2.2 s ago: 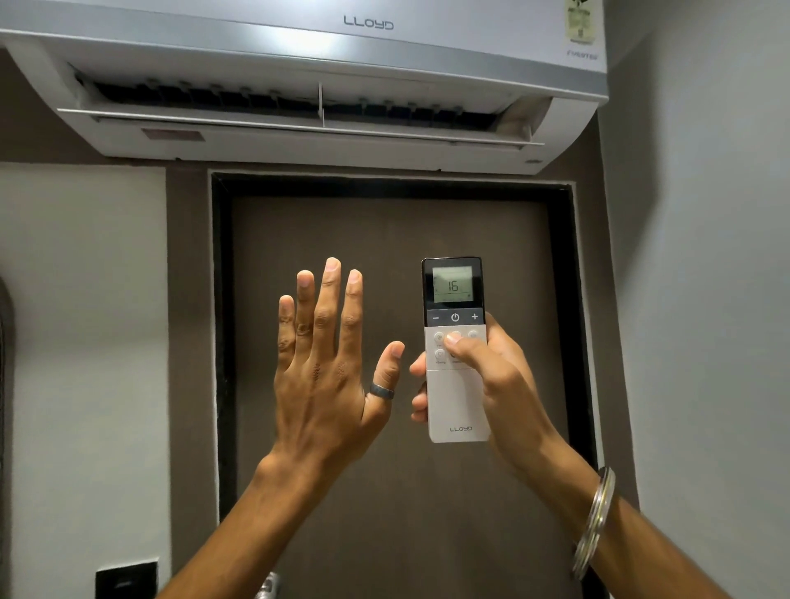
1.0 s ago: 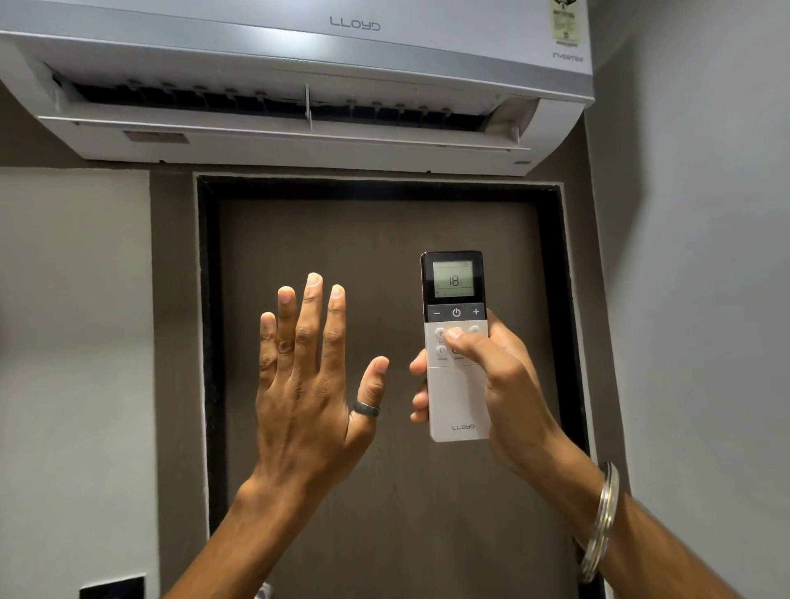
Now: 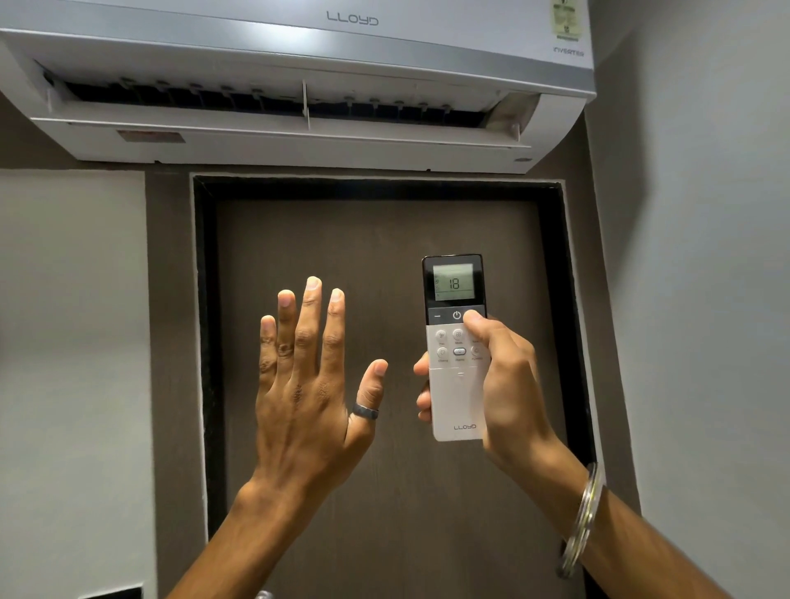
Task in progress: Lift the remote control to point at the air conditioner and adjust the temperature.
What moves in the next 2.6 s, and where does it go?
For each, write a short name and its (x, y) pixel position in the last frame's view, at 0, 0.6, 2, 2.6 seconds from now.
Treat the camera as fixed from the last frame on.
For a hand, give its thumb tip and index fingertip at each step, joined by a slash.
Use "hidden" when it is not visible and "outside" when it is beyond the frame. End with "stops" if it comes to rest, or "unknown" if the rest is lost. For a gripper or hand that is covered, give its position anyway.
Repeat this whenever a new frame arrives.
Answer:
white air conditioner remote control: (458, 348) (460, 355) (471, 356) (515, 488)
left hand: (377, 357)/(329, 289) (380, 354)/(331, 286) (384, 354)/(334, 282) (450, 513)/(409, 436)
right hand: (470, 316)/(432, 345) (468, 321)/(435, 353) (484, 321)/(441, 350) (491, 498)/(525, 484)

